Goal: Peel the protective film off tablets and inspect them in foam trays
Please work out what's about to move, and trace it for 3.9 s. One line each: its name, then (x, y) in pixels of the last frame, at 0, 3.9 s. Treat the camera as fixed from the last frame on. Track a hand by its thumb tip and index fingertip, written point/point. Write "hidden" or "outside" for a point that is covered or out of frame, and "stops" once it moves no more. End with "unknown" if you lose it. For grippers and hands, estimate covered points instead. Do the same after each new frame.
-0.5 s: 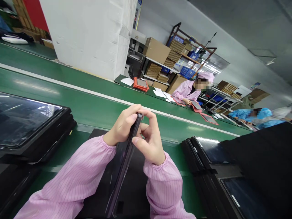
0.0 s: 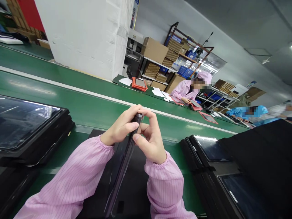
dark tablet in clear wrap: (123, 164) (127, 156)
left hand: (141, 123)/(140, 120) (107, 167)/(118, 171)
right hand: (133, 137)/(139, 114) (146, 166)/(141, 162)

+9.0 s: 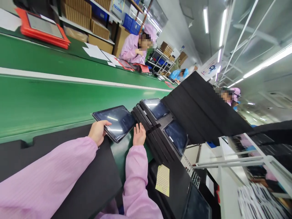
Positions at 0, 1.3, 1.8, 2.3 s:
dark tablet in clear wrap: (116, 122) (134, 122) hidden hidden
left hand: (111, 123)/(108, 123) (130, 114)/(130, 116) (134, 113)/(135, 115) (137, 124)/(138, 125)
right hand: (141, 128)/(142, 126) (142, 135)/(143, 127) (142, 134)/(143, 127) (144, 131)/(142, 124)

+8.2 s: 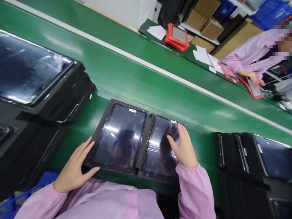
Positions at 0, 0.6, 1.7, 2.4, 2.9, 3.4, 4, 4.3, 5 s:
clear protective film: (120, 137) (121, 136) (143, 146) (127, 155) (119, 148) (112, 134) (116, 135) stops
left hand: (98, 161)/(94, 142) (105, 162)/(95, 140) (104, 162)/(95, 142) (93, 163)/(93, 142) (91, 162)/(90, 143) (91, 156)/(87, 142) (91, 156)/(93, 143) (121, 162)/(134, 149) (149, 169)/(147, 170)
right hand: (167, 136)/(175, 124) (141, 114)/(138, 114) (155, 115)/(157, 118) (149, 131)/(151, 135) (145, 121)/(145, 122) (127, 104)/(126, 98) (151, 108)/(148, 102) (179, 122)/(178, 119) (194, 127)/(187, 123)

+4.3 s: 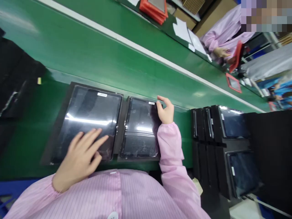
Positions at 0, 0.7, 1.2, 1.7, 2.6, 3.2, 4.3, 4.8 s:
black tablet with white label: (141, 128) (141, 128) (141, 128) (141, 128) (141, 128) (142, 128) (92, 129) (97, 128)
clear protective film: (141, 128) (143, 126) hidden hidden (148, 138) (142, 128) (92, 129) (97, 128)
left hand: (97, 149)/(108, 134) (128, 150)/(126, 151) unknown
right hand: (157, 101)/(156, 98) (172, 105)/(166, 102) (164, 109)/(161, 107) (162, 110)/(159, 108) (167, 112)/(166, 117) (148, 142)/(155, 129) (107, 143)/(118, 122) (111, 143)/(124, 123)

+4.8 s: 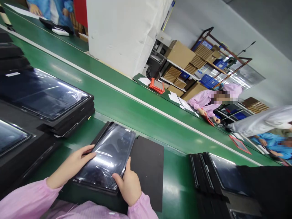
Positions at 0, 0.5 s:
black tablet with white label: (104, 135) (107, 150)
black tablet with white label: (107, 158) (113, 156)
clear protective film: (107, 158) (113, 156)
left hand: (95, 149)/(94, 144) (114, 144)/(112, 139)
right hand: (114, 175)/(128, 157) (124, 165)/(129, 155)

